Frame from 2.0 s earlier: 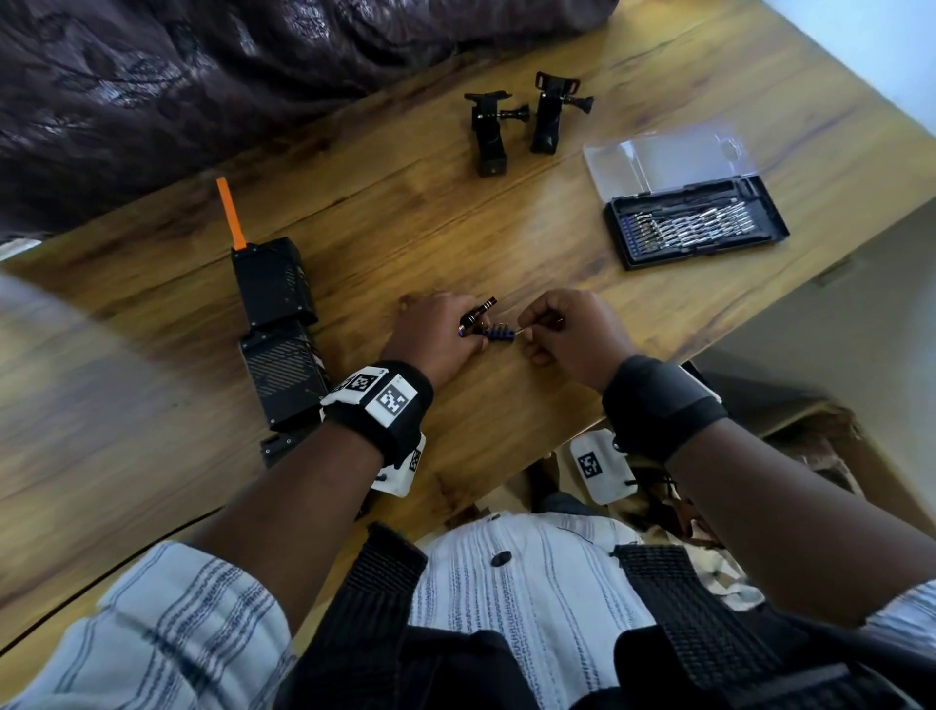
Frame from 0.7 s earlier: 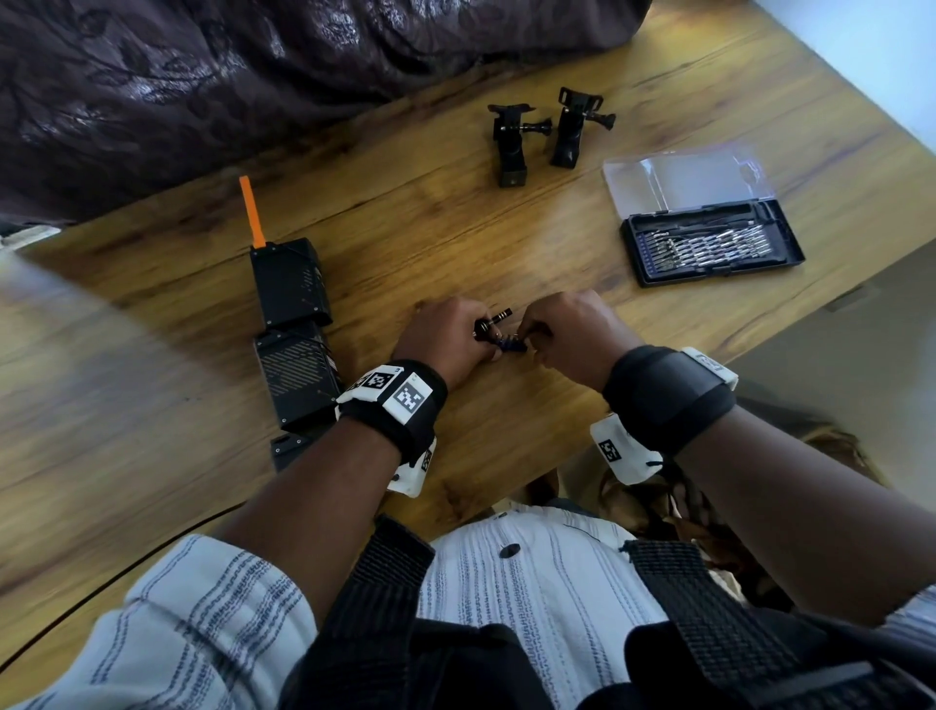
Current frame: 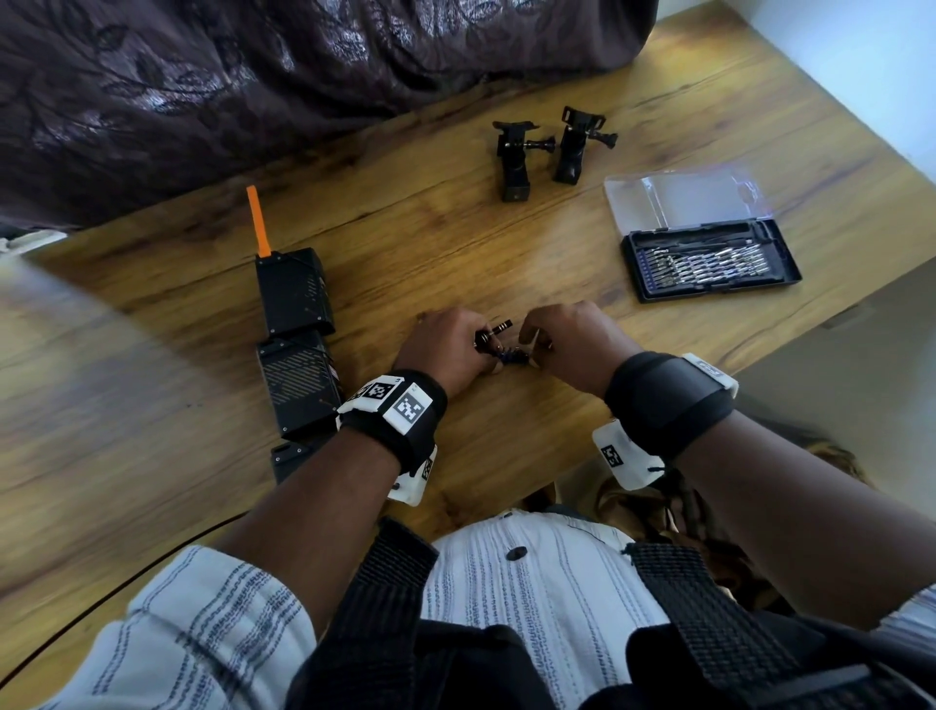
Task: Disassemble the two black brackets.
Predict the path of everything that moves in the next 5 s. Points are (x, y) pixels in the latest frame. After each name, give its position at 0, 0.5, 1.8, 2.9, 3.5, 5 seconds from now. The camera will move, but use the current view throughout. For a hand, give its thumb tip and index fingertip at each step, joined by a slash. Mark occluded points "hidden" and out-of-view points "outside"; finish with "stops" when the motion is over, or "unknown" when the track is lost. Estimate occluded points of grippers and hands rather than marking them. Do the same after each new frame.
black bracket with thumbscrew: (575, 143) (575, 143) (582, 138) (652, 80) (756, 37) (707, 81)
blue and black screwdriver: (491, 332) (493, 333) (512, 263) stops
thin silver screwdriver bit: (534, 340) hidden (629, 116) hidden hidden (776, 14)
left hand: (499, 366)/(492, 354) (500, 368)/(493, 355) (521, 280)/(491, 244) (661, 102)/(648, 70) (734, 28)/(751, 37) (713, 48)/(691, 75)
right hand: (538, 349)/(524, 342) (533, 338)/(531, 347) (617, 145)/(622, 119) (692, 50)/(668, 87) outside (763, 51)/(768, 11)

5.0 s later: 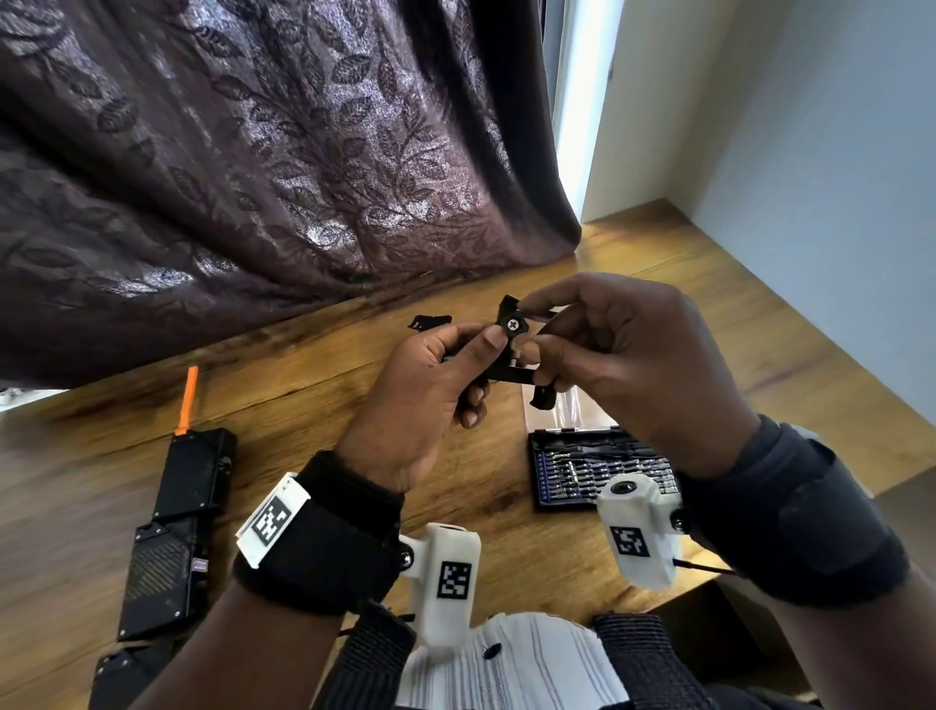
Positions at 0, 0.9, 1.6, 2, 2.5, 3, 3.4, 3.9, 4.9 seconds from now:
black bracket with thumbscrew: (513, 348) (481, 386) (482, 402) (480, 411) stops
black bracket with thumbscrew: (430, 324) (430, 324) (427, 343) (432, 337) (417, 312) (464, 325) (502, 364) (442, 326) (432, 356)
thin silver screwdriver bit: (535, 318) hidden hidden (484, 319) (457, 289) hidden hidden hidden (491, 431)
left hand: (495, 333)/(508, 336) (473, 416)/(465, 385) (433, 370)/(415, 353) (464, 368)/(412, 346) (419, 334)/(411, 322) (442, 349)/(455, 310) (471, 381)/(488, 335) (425, 353)/(436, 334) (410, 393)/(390, 358)
right hand: (528, 346)/(528, 314) (504, 367)/(490, 357) (516, 368)/(505, 366) (483, 328)/(471, 321) (471, 296)/(456, 286) (518, 314)/(504, 304) (559, 340)/(546, 332) (501, 329)/(497, 295) (504, 431)/(496, 427)

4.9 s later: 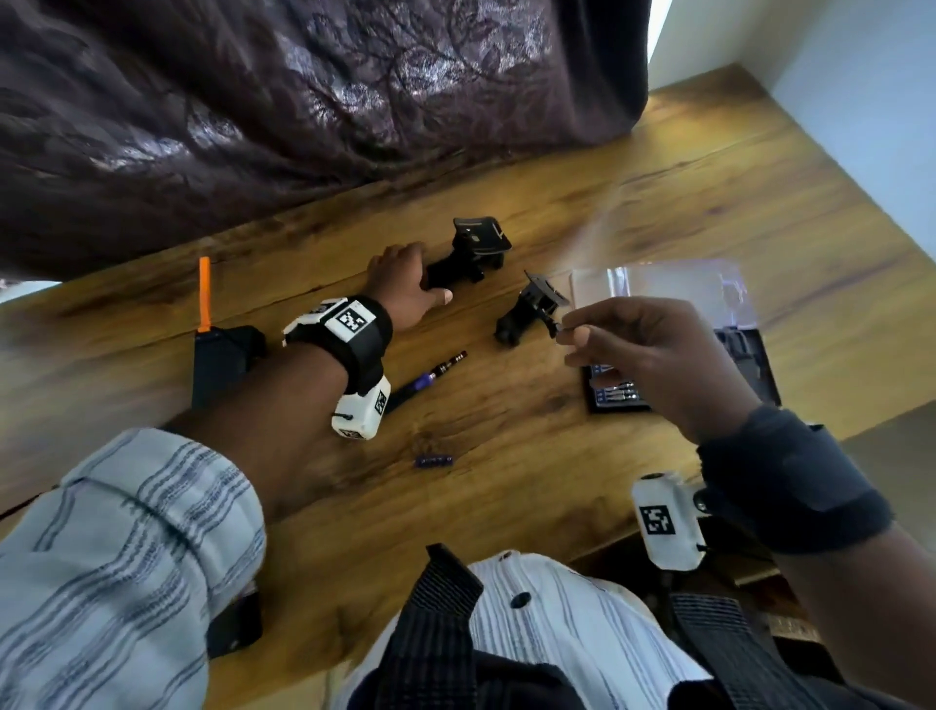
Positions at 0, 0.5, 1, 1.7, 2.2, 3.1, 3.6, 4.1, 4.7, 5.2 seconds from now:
small blue bit holder strip: (433, 461) (434, 462) (404, 412) (552, 180) (609, 232) (556, 278) (511, 280) (563, 313) (724, 377) (753, 372)
thin silver screwdriver bit: (565, 331) hidden hidden hidden hidden (576, 262) (629, 235) hidden hidden hidden
left hand: (450, 292)/(423, 252) (375, 398)/(388, 370) (385, 422)/(398, 377) (551, 218)/(541, 173) (616, 264)/(614, 220) (576, 296)/(568, 280) (533, 306)/(526, 280) (546, 319)/(545, 276) (712, 368)/(725, 324) (626, 424)/(629, 323)
right hand: (581, 330)/(570, 326) (444, 480)/(441, 433) (413, 425)/(415, 427) (590, 165)/(598, 151) (642, 246)/(657, 218) (583, 264)/(582, 258) (637, 211)/(629, 201) (644, 300)/(622, 295) (735, 368)/(739, 380) (771, 371)/(766, 377)

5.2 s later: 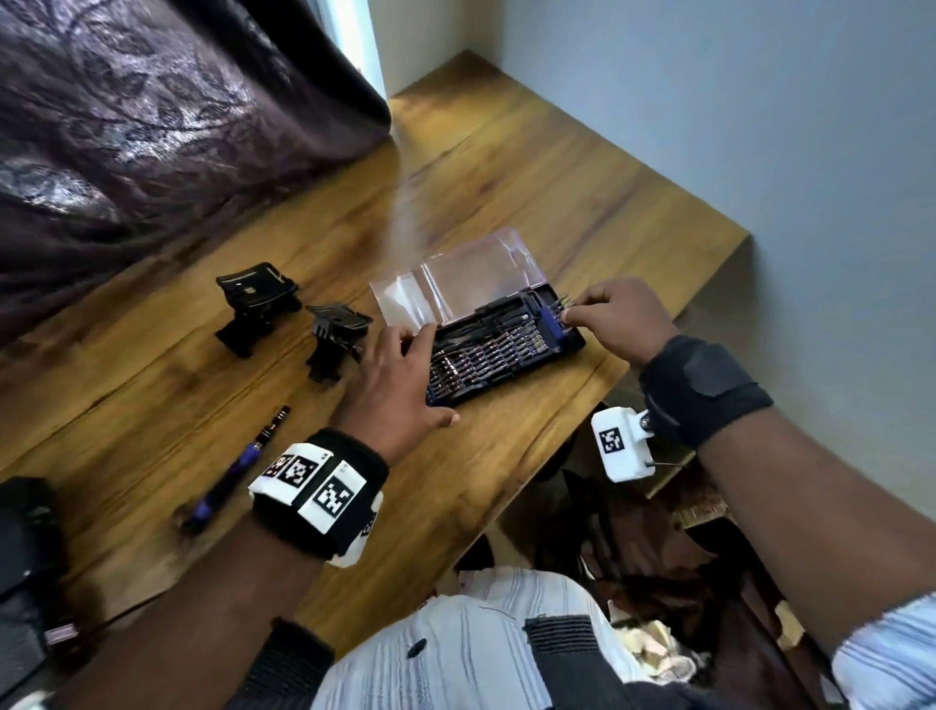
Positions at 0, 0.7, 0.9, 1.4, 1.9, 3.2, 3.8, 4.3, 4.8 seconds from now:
screwdriver bit case with clear lid: (494, 345) (494, 345) (494, 345) (494, 345) (494, 346) (489, 357) (513, 348) (578, 219) (601, 178)
left hand: (460, 413)/(430, 319) (445, 416)/(429, 318) (445, 415)/(427, 317) (443, 415)/(428, 315) (443, 416)/(428, 313) (409, 375)/(433, 377) (435, 375)/(427, 377) (433, 400)/(427, 390) (324, 450)/(322, 441)
right hand: (564, 316)/(563, 322) (544, 320)/(549, 327) (548, 316)/(562, 333) (545, 330)/(559, 344) (547, 321)/(562, 333) (516, 351)/(505, 331) (516, 373)/(501, 347) (575, 241)/(575, 233) (602, 202)/(607, 194)

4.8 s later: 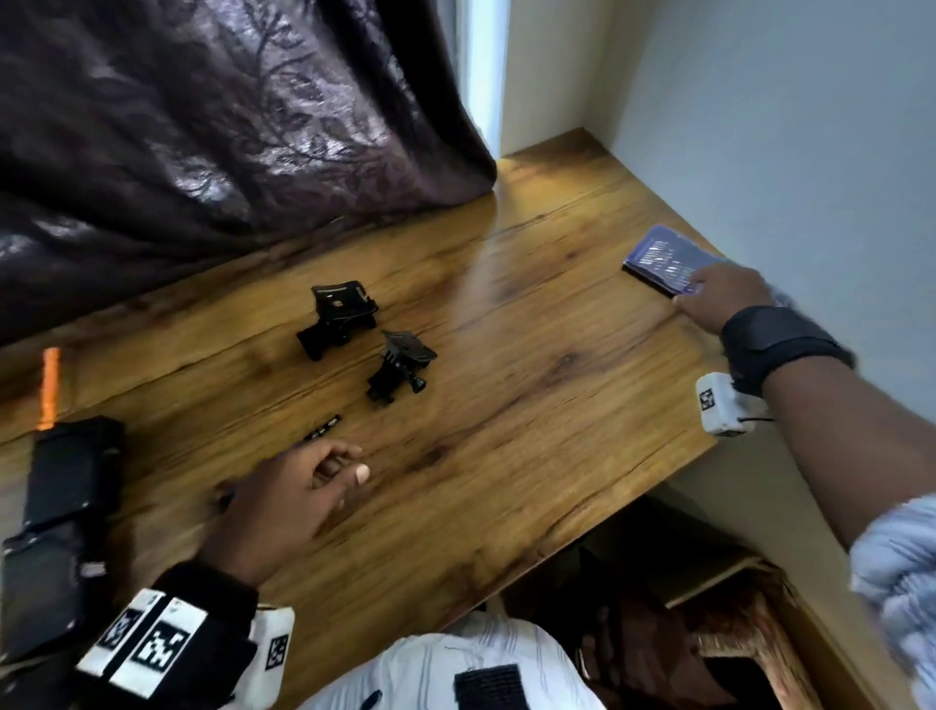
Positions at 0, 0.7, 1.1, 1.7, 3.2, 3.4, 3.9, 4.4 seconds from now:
black bracket with thumbscrew: (401, 366) (401, 366) (401, 366) (401, 366) (401, 366) (409, 364) (356, 318) (355, 302)
blue and black screwdriver: (312, 436) (244, 450) outside hidden (487, 460) (528, 407) (503, 305) (401, 240)
screwdriver bit case with clear lid: (687, 271) (702, 284) stops
thin silver screwdriver bit: hidden (420, 477) (309, 459) outside (483, 323) (502, 309) (466, 230) (433, 130)
left hand: (362, 469)/(362, 459) (296, 438)/(287, 432) (80, 391)/(141, 393) outside (405, 403)/(357, 325) (416, 400)/(390, 359) (368, 358)/(380, 328) (381, 353)/(352, 238)
right hand: (685, 295)/(690, 288) (422, 488)/(410, 476) (178, 391)/(177, 376) outside (550, 452)/(538, 407) (579, 424)/(556, 385) (535, 330)/(515, 320) (414, 274)/(408, 278)

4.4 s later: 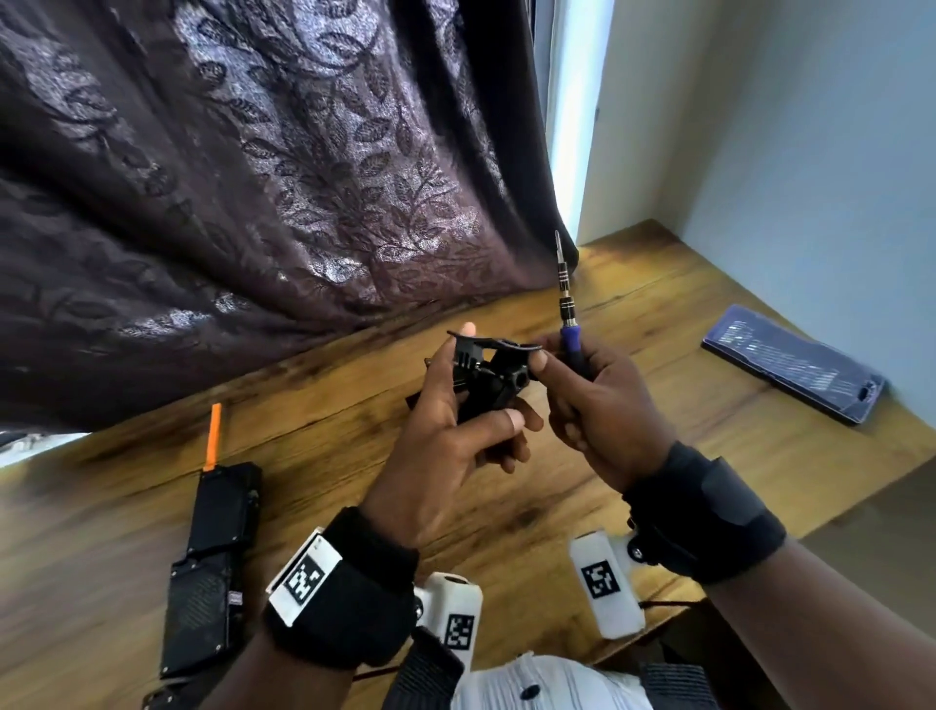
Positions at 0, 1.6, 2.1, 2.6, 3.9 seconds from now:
black bracket with thumbscrew: (490, 376) hidden hidden hidden (184, 411)
blue and black screwdriver: (572, 340) hidden hidden hidden (326, 457)
thin silver screwdriver bit: (559, 247) hidden hidden hidden (213, 441)

